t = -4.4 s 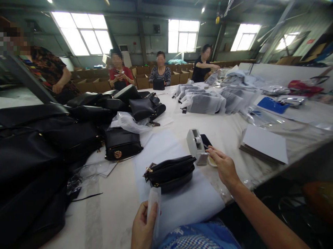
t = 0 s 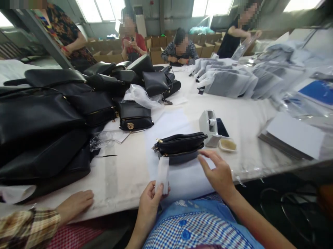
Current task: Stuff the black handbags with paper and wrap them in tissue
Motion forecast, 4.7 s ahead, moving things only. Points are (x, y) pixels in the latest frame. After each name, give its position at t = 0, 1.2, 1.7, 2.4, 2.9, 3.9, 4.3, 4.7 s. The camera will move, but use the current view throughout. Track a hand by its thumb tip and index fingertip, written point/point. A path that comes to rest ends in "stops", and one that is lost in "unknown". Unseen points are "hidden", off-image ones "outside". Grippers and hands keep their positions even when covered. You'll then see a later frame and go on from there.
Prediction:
black leather handbag: (181, 147) (181, 147) (181, 147) (181, 147) (181, 147) (181, 147) (182, 150) (177, 141)
small white tissue strip: (163, 174) (162, 175) (161, 175) (161, 177) (161, 178) (159, 175) (160, 163) hidden
left hand: (163, 184)/(164, 184) (163, 185)/(162, 184) (161, 185)/(160, 178) (160, 186)/(159, 179) (161, 187)/(156, 175) (151, 184)/(144, 171) (168, 163)/(160, 147) (147, 164)/(154, 145)
right hand: (199, 159)/(197, 153) (216, 143)/(216, 144) (207, 162)/(206, 161) (165, 185)/(167, 192) (166, 184)/(159, 184) (186, 164)/(184, 156) (196, 148)/(189, 130) (202, 140)/(188, 134)

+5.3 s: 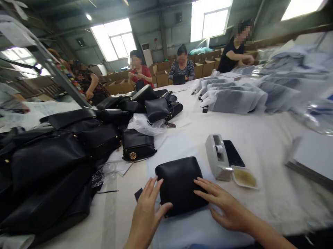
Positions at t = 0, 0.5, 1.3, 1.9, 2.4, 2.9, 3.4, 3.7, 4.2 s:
large white tissue sheet: (188, 216) (188, 216) (188, 216) (168, 155) (179, 169) (183, 180) (183, 182) (184, 206) (185, 213)
left hand: (165, 203)/(162, 183) (175, 205)/(176, 181) unknown
right hand: (214, 202)/(196, 191) (244, 182)/(243, 175) (173, 141)/(171, 140) (174, 148)/(170, 149) (189, 163)/(178, 156) (201, 183)/(191, 181) (211, 199)/(201, 194) outside/(206, 240) outside

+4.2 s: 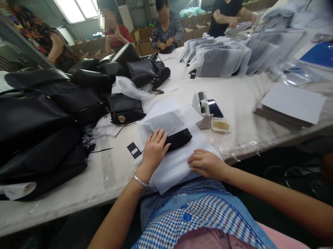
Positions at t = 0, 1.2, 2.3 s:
large white tissue sheet: (173, 151) (167, 132) (167, 131)
left hand: (170, 144)/(168, 134) (162, 133)/(163, 133) (159, 128)/(156, 132)
right hand: (191, 169)/(190, 169) (173, 126)/(174, 129) (175, 124)/(173, 125)

